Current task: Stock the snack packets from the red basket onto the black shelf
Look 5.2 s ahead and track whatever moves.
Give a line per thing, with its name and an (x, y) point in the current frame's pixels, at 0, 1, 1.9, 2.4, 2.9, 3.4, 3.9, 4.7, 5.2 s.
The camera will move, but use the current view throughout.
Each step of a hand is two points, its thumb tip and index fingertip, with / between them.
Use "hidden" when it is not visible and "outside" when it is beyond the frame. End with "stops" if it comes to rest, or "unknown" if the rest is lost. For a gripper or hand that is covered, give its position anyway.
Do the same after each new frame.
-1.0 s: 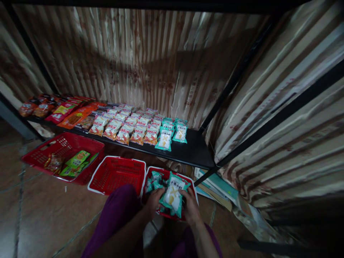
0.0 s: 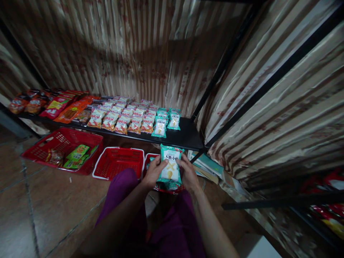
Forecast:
teal and white snack packet: (170, 165) (174, 168) (170, 165) (167, 160) (162, 156) (164, 154) (166, 155) (169, 150) (164, 153)
left hand: (170, 160)/(169, 158) (172, 168)/(171, 161) (167, 164)/(168, 159) (162, 159)/(165, 155) (161, 153)/(161, 153) (162, 150)/(161, 151) (163, 150)/(163, 153) (164, 152)/(162, 150) (168, 156)/(165, 151)
right hand: (176, 160)/(177, 152) (175, 149)/(174, 151) (181, 145)/(179, 142) (172, 155)/(171, 149) (173, 157)/(171, 155) (169, 164)/(171, 158) (171, 164)/(177, 155) (174, 169)/(174, 158) (172, 175)/(163, 165)

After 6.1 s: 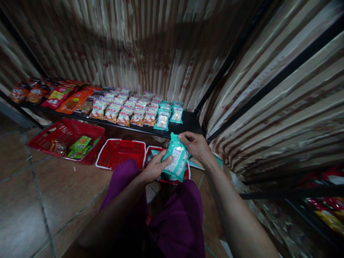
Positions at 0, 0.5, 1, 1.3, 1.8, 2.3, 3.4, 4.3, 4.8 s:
teal and white snack packet: (176, 158) (172, 152) (169, 150) (167, 147) (169, 147) (170, 145) (171, 144) (174, 150) (176, 154)
left hand: (173, 156)/(176, 152) (167, 151)/(170, 146) (165, 148)/(167, 147) (164, 145)/(165, 147) (169, 152)/(167, 144) (171, 162)/(165, 142) (167, 162)/(168, 145) (166, 150)/(164, 146) (176, 143)/(173, 142)
right hand: (178, 136)/(177, 139) (180, 141)/(176, 143) (180, 143)/(176, 143) (175, 154)/(175, 150) (175, 155)/(175, 150) (175, 156)/(177, 149) (170, 156)/(170, 147) (177, 159)/(177, 153) (180, 163)/(178, 155)

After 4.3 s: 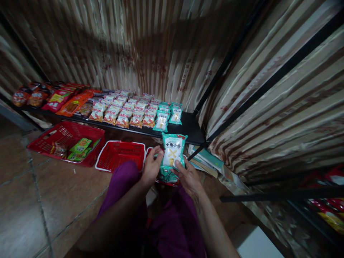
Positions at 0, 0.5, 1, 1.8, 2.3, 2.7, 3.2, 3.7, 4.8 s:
teal and white snack packet: (173, 151) (173, 156) (177, 158) (184, 146) (182, 138) (182, 135) (183, 128) (182, 118) (179, 119)
left hand: (164, 151)/(162, 147) (174, 144)/(171, 143) (177, 143)/(175, 142) (183, 136)/(180, 137) (179, 139)/(175, 135) (179, 134)/(176, 132) (180, 129)/(178, 125) (180, 122)/(179, 115) (180, 123)/(175, 116)
right hand: (175, 160)/(175, 154) (178, 164)/(176, 156) (183, 164)/(180, 157) (185, 150)/(185, 148) (184, 141)/(184, 139) (183, 139)/(184, 137) (186, 131)/(184, 131) (183, 123)/(183, 122) (181, 124)/(184, 123)

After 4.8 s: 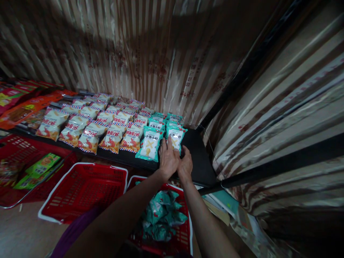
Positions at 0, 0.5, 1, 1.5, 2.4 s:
left hand: (175, 150)/(169, 137) (176, 158)/(173, 145) (134, 209)/(139, 196) (134, 206)/(139, 198) (138, 207)/(143, 199)
right hand: (178, 151)/(183, 146) (181, 158)/(186, 151) (147, 216)/(145, 209) (145, 218)/(142, 217) (157, 257)/(162, 220)

